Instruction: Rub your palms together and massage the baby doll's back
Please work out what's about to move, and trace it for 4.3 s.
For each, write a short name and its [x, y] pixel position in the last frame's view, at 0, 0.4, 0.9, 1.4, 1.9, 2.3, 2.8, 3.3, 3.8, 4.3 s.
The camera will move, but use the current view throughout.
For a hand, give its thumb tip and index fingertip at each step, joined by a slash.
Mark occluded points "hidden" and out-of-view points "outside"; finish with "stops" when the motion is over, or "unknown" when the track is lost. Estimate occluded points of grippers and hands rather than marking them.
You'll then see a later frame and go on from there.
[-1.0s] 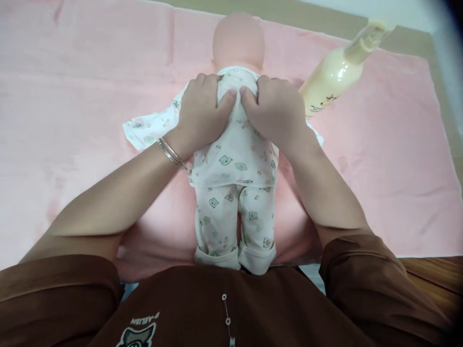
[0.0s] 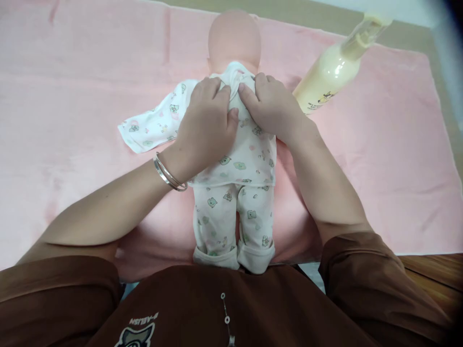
left hand: [233, 112]/[238, 112] [219, 89]/[217, 101] [220, 108]/[231, 109] [224, 105]/[230, 93] [221, 95]/[224, 91] [225, 95]/[224, 86] [223, 96]/[218, 88] [226, 94]/[223, 87] [229, 115]/[234, 109] [229, 88]/[224, 95]
right hand: [243, 84]/[248, 97] [242, 99]/[247, 103] [241, 89]/[249, 95] [242, 84]/[249, 107] [243, 96]/[244, 111] [240, 84]/[248, 103] [241, 85]/[247, 95] [241, 84]/[248, 95] [242, 84]/[247, 95] [246, 94]/[238, 106]

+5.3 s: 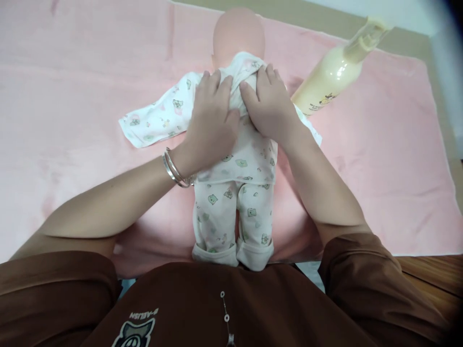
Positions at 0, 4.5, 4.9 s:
baby doll in white patterned pajamas: [237, 142] [232, 152] [232, 152]
right hand: [246, 86]/[251, 68] outside outside/[339, 7]

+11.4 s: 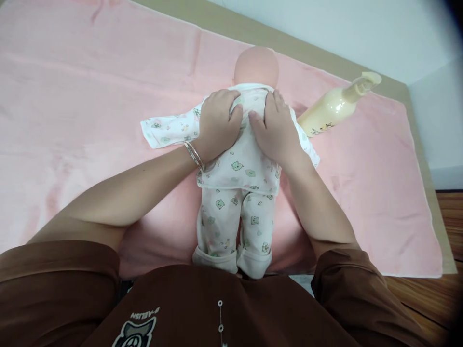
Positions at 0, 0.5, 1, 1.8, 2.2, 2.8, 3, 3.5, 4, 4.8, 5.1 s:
left hand: [244, 107]/[246, 101] [236, 107]/[243, 99] [236, 106]/[244, 99] [241, 108]/[234, 116] [245, 119]/[249, 124] [246, 114]/[246, 120] [245, 121]/[248, 126] [248, 121]/[248, 121] [245, 108]/[238, 118] [242, 111]/[243, 108] [244, 110]/[245, 108]
right hand: [251, 115]/[264, 94] [254, 113]/[257, 92] [256, 111]/[261, 100] [254, 120]/[255, 115] [263, 100]/[264, 112] [261, 100]/[262, 122] [263, 101]/[263, 115] [262, 106]/[266, 124] [257, 116]/[260, 117] [257, 103]/[263, 113] [257, 103]/[264, 112]

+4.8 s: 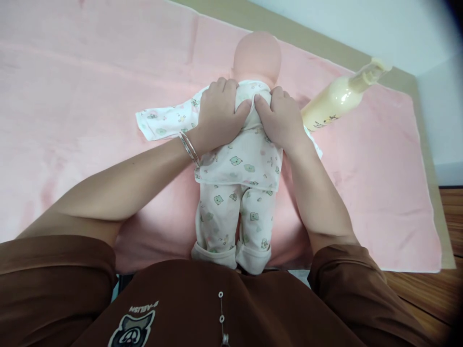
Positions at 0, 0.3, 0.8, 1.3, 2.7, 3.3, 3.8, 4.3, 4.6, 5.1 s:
left hand: [242, 103]/[242, 100] [244, 102]/[245, 100] [246, 115]/[249, 118] [241, 99]/[238, 110] [242, 97]/[240, 110] [241, 101]/[236, 109] [246, 103]/[242, 101] [253, 101]/[241, 102] stops
right hand: [257, 94]/[264, 105] [258, 94]/[265, 104] [260, 95]/[265, 105] [256, 104]/[260, 112] [258, 115]/[260, 120] [256, 110]/[262, 108] [259, 91]/[263, 108] [265, 101]/[263, 93] [256, 116]/[256, 87] [257, 112]/[258, 77]

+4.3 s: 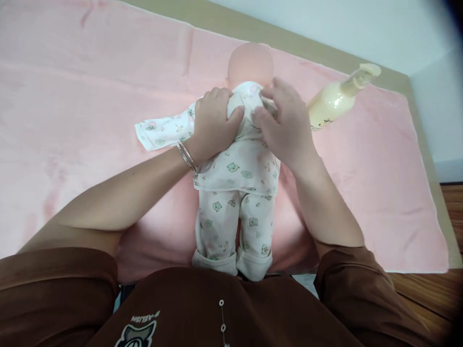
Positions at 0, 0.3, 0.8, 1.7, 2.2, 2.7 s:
baby doll in white patterned pajamas: [240, 156] [239, 156] [241, 155] [237, 167] [243, 166] [243, 166]
left hand: [248, 108]/[236, 109] [245, 108]/[239, 107] [244, 107]/[238, 107] [243, 104]/[242, 105] [339, 34]/[366, 1] outside/[368, 56]
right hand: [259, 108]/[258, 100] [251, 123]/[251, 95] [252, 119]/[251, 85] [247, 131]/[241, 101] [278, 109]/[267, 107] [379, 42]/[393, 10]

